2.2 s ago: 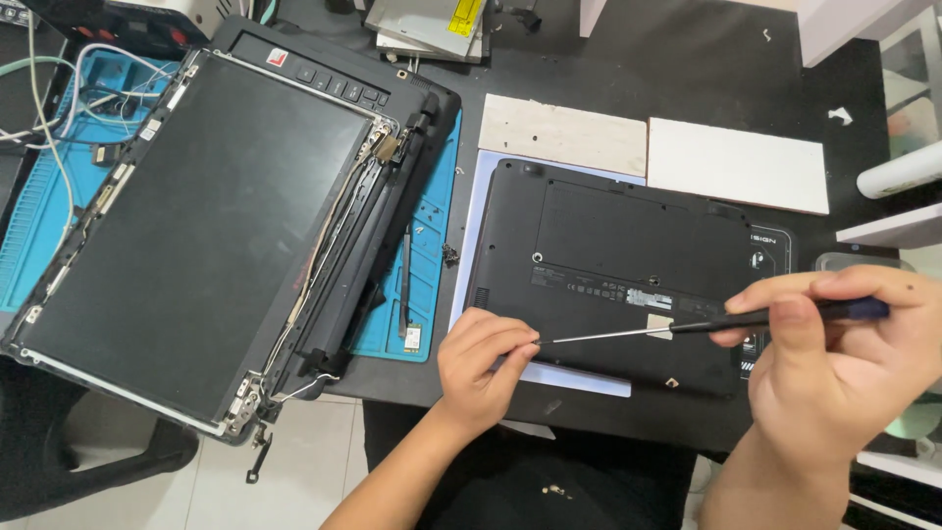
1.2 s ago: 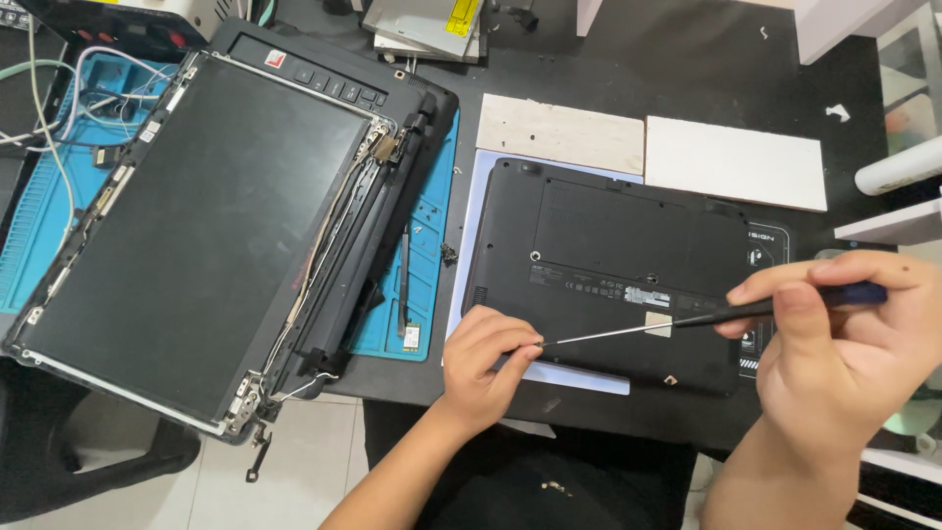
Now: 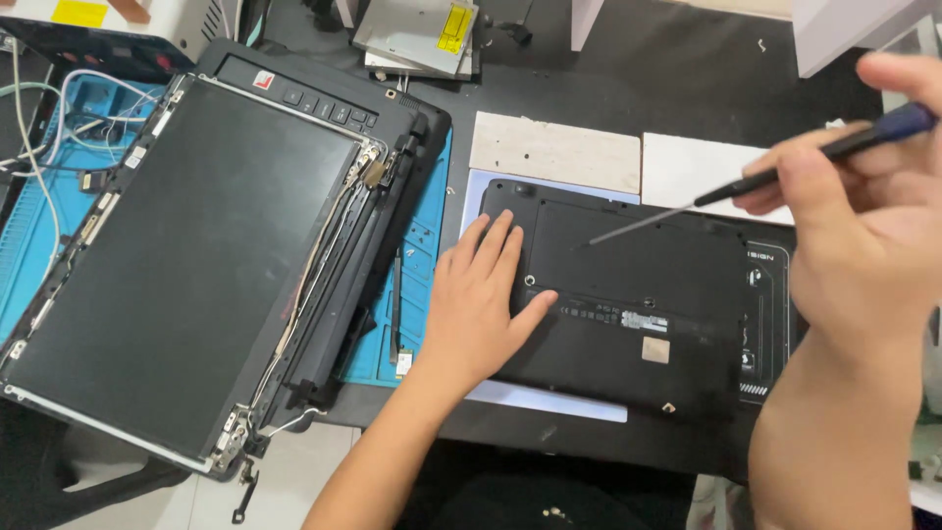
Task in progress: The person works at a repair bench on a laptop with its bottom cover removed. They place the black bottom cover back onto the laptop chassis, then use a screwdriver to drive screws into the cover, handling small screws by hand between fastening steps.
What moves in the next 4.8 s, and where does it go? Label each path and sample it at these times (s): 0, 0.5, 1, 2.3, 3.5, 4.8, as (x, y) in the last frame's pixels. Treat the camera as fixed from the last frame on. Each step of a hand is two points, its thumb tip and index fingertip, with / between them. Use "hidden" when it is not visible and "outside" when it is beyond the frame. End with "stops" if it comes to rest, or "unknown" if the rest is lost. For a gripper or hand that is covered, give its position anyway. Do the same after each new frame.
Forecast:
screwdriver with black handle and blue cap: (748, 185) (550, 78) (533, 88) (545, 92) (519, 87) (513, 91)
small black screw: (592, 241) (503, 184) (502, 188) hidden hidden hidden
left hand: (547, 295)/(513, 231) (538, 294)/(514, 236) (537, 291)/(512, 233) (551, 116)/(566, 92) (516, 110)/(521, 94) (519, 112)/(532, 91)
right hand: (805, 161)/(873, 86) (548, 51)/outside (526, 73)/(541, 7) (555, 59)/(555, 38) (527, 82)/(512, 26) (519, 90)/(502, 34)

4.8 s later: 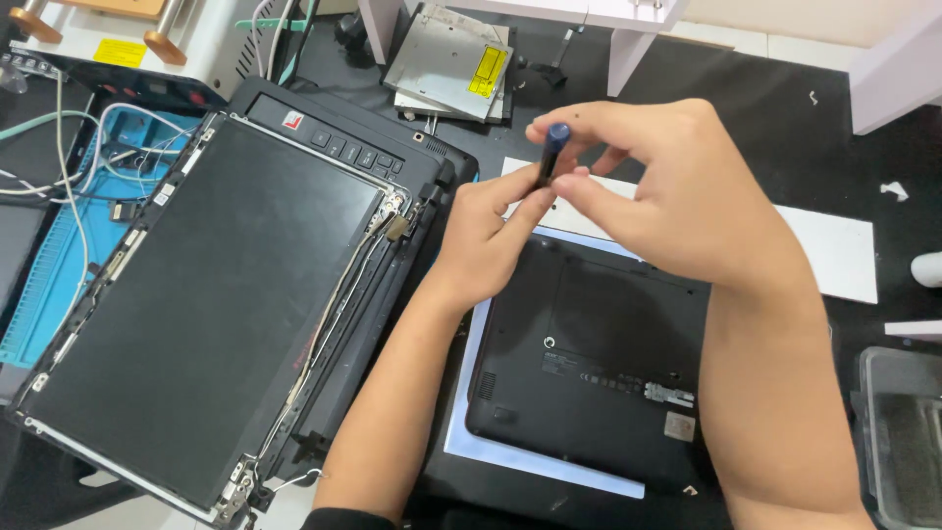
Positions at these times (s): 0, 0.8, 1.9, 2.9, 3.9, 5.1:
screwdriver with black handle and blue cap: (545, 172) (632, 177) (912, 381) (935, 443) (867, 482) (710, 230)
small black screw: hidden (520, 207) (517, 191) (577, 206) (676, 397) (593, 269)
left hand: (550, 186)/(565, 160) (513, 206)/(523, 186) (512, 199)/(510, 189) (567, 207)/(562, 204) (660, 398)/(632, 397) (561, 315)/(568, 293)
right hand: (551, 185)/(535, 125) (608, 168)/(625, 166) outside outside (902, 501)/(914, 499) (720, 200)/(772, 173)

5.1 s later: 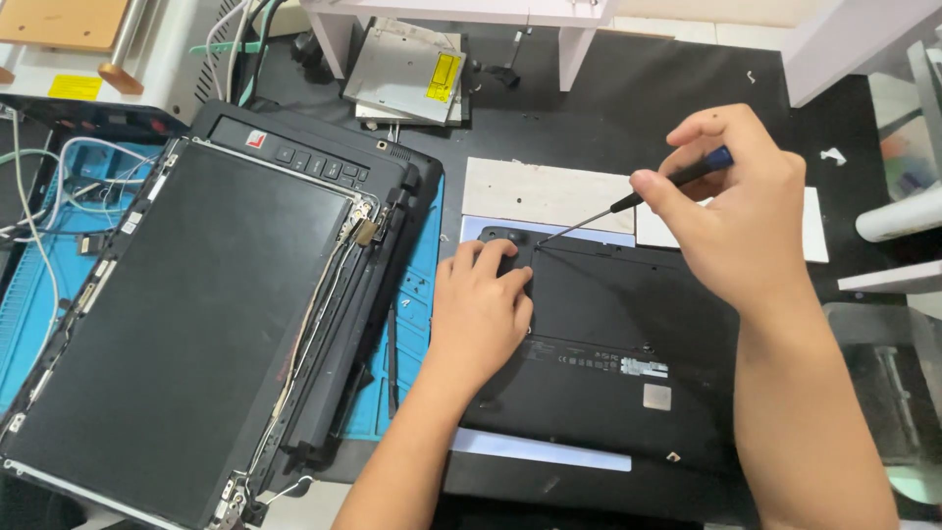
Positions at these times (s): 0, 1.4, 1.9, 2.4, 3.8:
screwdriver with black handle and blue cap: (636, 199) (606, 171) (584, 182) (580, 173) (779, 131)
left hand: (520, 296)/(525, 275) (597, 191)/(594, 165) (590, 202)/(605, 177) (587, 187)/(601, 158) (575, 233)/(579, 194)
right hand: (641, 170)/(680, 141) (605, 180)/(604, 125) (605, 174)/(589, 149) (612, 167)/(580, 132) outside/(897, 112)

